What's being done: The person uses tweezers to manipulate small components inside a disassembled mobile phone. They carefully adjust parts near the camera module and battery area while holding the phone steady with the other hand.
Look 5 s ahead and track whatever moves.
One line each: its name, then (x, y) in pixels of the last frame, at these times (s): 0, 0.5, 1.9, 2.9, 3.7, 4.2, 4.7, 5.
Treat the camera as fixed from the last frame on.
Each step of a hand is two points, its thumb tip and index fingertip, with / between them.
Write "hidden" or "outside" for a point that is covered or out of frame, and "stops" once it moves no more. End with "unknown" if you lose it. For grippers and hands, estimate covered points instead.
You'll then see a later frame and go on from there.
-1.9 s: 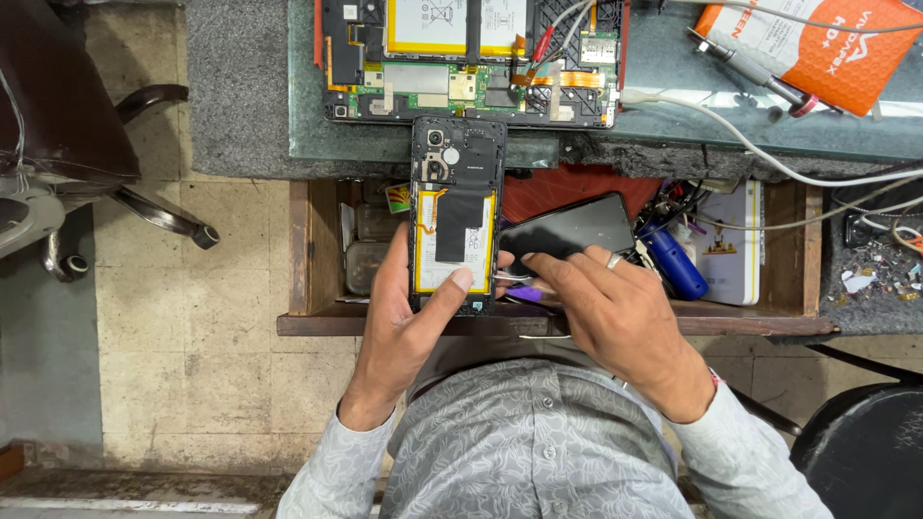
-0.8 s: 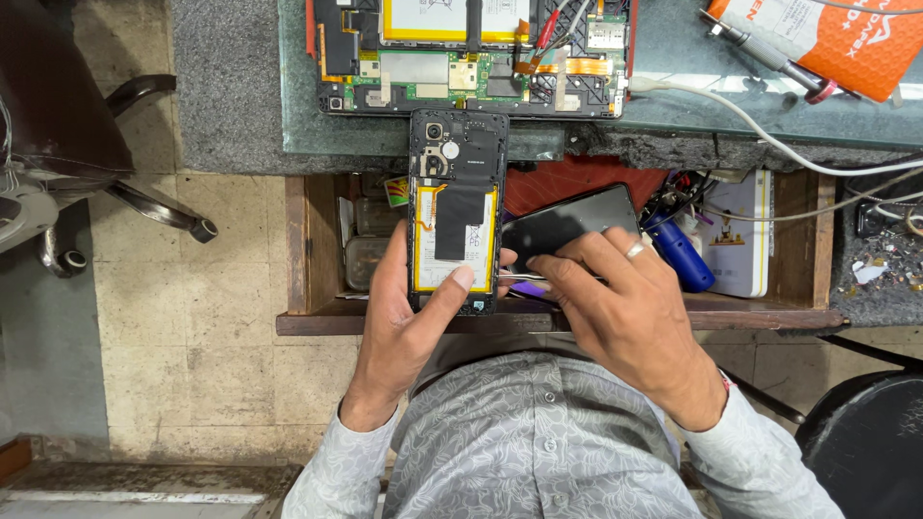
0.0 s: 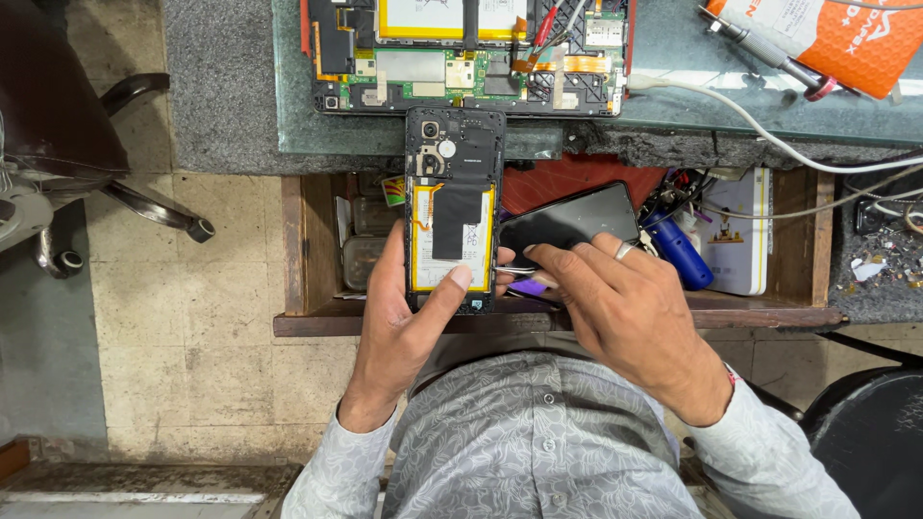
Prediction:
opened black smartphone with exposed battery: (454, 211) (453, 211) (452, 212) (448, 213) (479, 225) (470, 242) stops
metal tweezers: (528, 272) (526, 269) (523, 268) hidden hidden (667, 369) (593, 303) (592, 303)
left hand: (464, 265)/(463, 215) (462, 265)/(463, 217) (462, 265)/(463, 219) (460, 270)/(446, 214) (510, 276)/(480, 194) (515, 269)/(519, 223) (518, 273)/(523, 230) (519, 274)/(521, 231)
right hand: (556, 281)/(532, 245) (553, 282)/(535, 247) (557, 282)/(524, 237) (554, 269)/(532, 231) (882, 389)/(875, 388) (664, 389)/(651, 325) (579, 313)/(585, 271) (575, 314)/(582, 274)

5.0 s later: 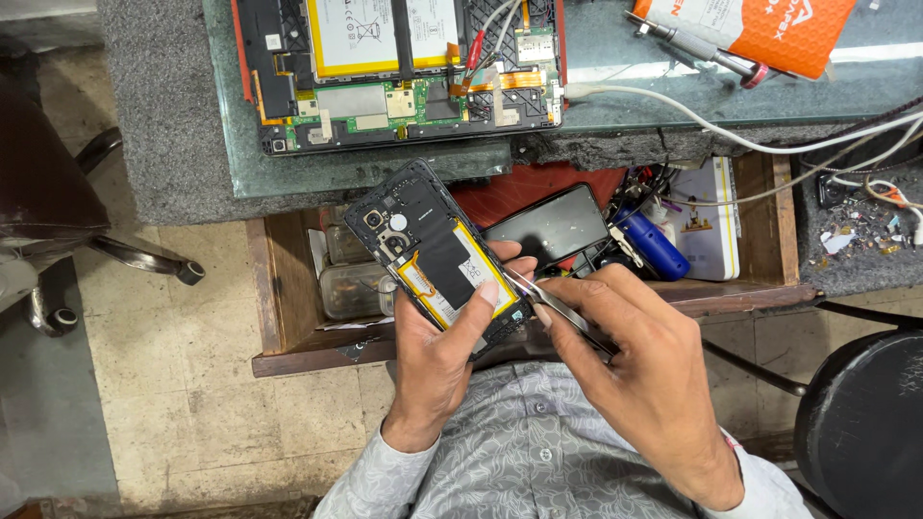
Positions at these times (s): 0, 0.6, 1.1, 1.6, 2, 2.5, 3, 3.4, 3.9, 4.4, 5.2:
metal tweezers: (562, 308) (563, 310) (554, 308) (551, 305) (546, 298) (564, 295) (548, 275) (547, 274) (539, 274) (545, 275) (569, 273)
right hand: (548, 321)/(549, 281) (548, 319)/(552, 285) (541, 314)/(544, 283) (541, 310)/(545, 285) (538, 306)/(541, 285) (554, 308)/(562, 272) (586, 280)/(558, 254) (563, 299)/(558, 260) (568, 279)/(545, 242) (585, 285)/(547, 255) (575, 288)/(548, 258)

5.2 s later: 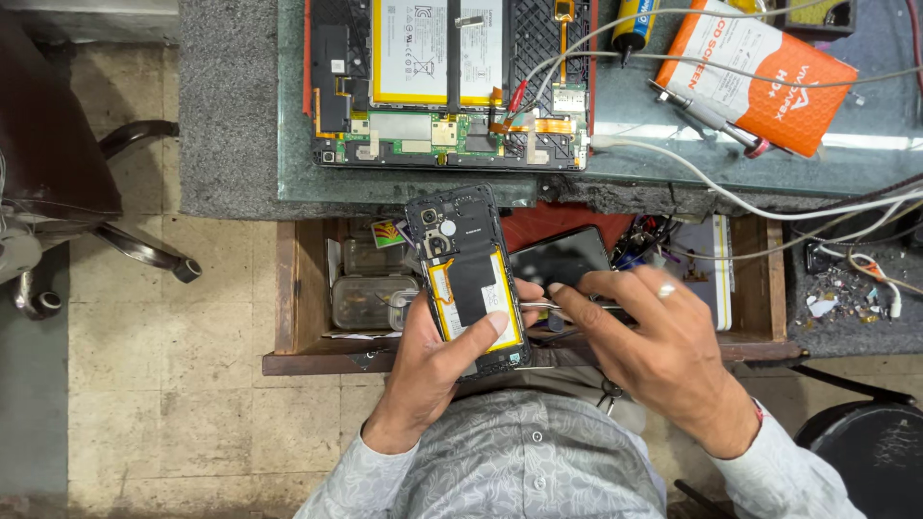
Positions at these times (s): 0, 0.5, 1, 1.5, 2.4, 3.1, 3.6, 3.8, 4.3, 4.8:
metal tweezers: (577, 306) (556, 306) (553, 305) (577, 304) (574, 302) (575, 303) (559, 307) (579, 301) (557, 303) (575, 298)

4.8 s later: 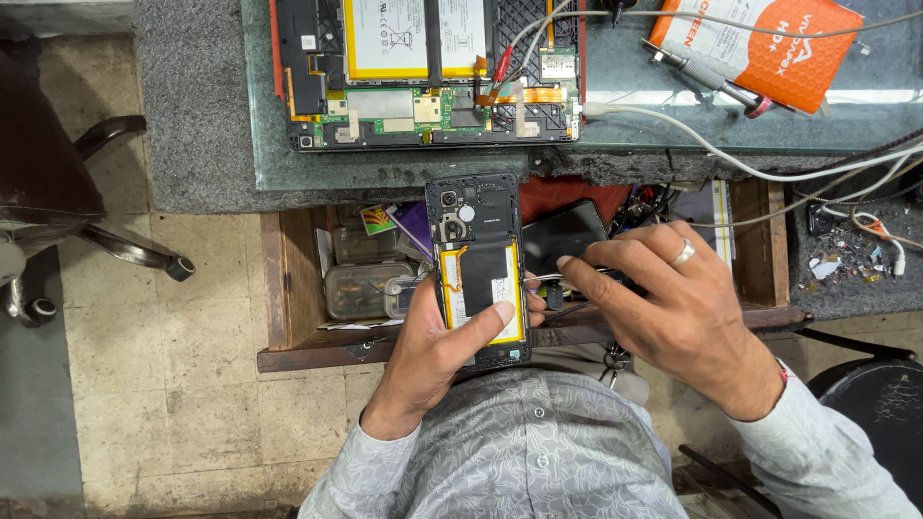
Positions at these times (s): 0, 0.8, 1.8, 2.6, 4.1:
metal tweezers: (574, 275) (576, 278) (556, 279) (557, 275) (562, 274)

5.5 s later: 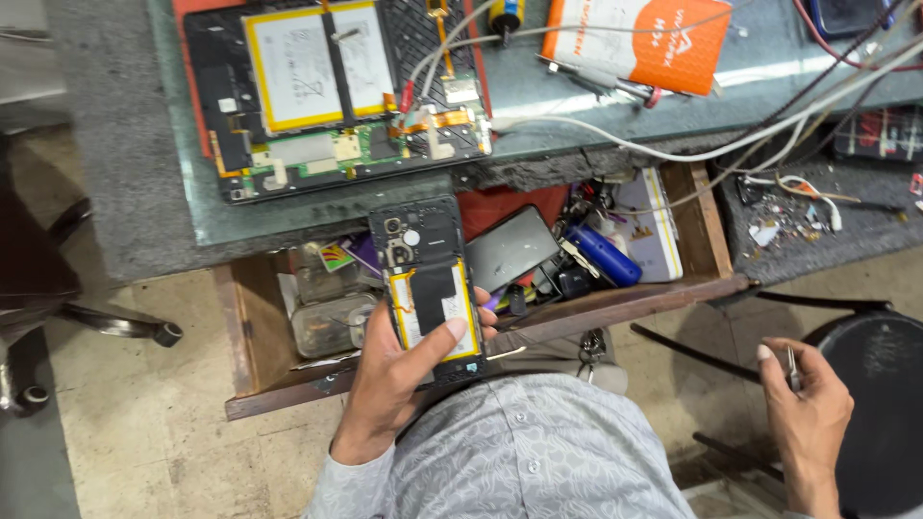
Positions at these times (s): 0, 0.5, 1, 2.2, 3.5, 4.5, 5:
metal tweezers: (793, 371) (723, 359) (550, 318) (522, 309) stops
left hand: (456, 324)/(464, 285) (468, 318)/(478, 276) (460, 298)/(462, 242) (465, 303)/(466, 251) (462, 298)/(461, 246) (464, 300)/(473, 262) (463, 301)/(461, 251)
right hand: (769, 357)/(774, 349) (701, 371)/(707, 337) (547, 335)/(542, 300) (515, 322)/(520, 304) stops

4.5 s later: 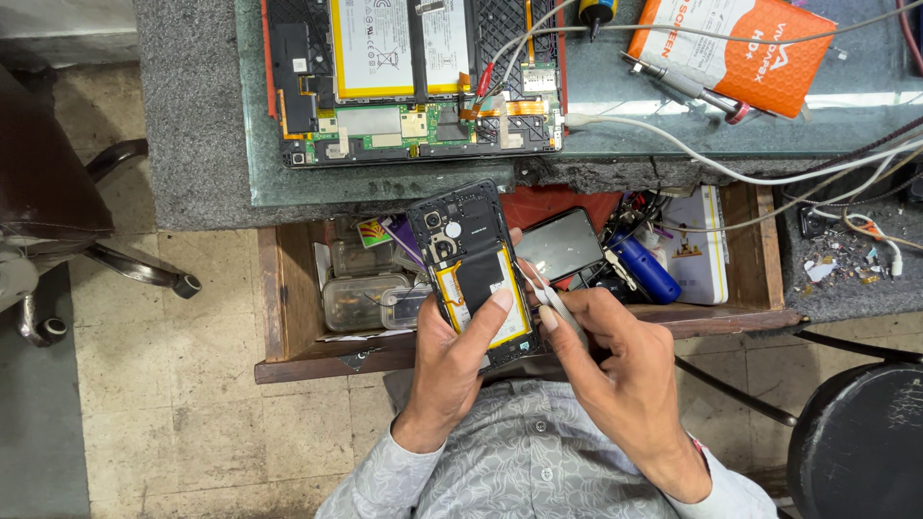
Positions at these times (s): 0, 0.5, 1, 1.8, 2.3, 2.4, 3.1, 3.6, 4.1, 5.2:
metal tweezers: (560, 307) (560, 308) (558, 308) (555, 309) (556, 306) (556, 306) (557, 278) (558, 272) (570, 277) (558, 276)
left hand: (505, 296)/(518, 258) (504, 297)/(507, 245) (504, 297)/(511, 253) (501, 298)/(511, 260) (502, 297)/(509, 252) (502, 299)/(509, 254) (504, 296)/(511, 241) (505, 295)/(516, 244) (505, 298)/(520, 261) (503, 290)/(499, 233)
right hand: (550, 320)/(558, 312) (552, 321)/(561, 315) (549, 320)/(555, 310) (547, 322)/(554, 309) (545, 320)/(554, 313) (545, 319)/(554, 311) (572, 295)/(561, 259) (576, 290)/(568, 256) (586, 284)/(571, 255) (587, 289)/(559, 257)

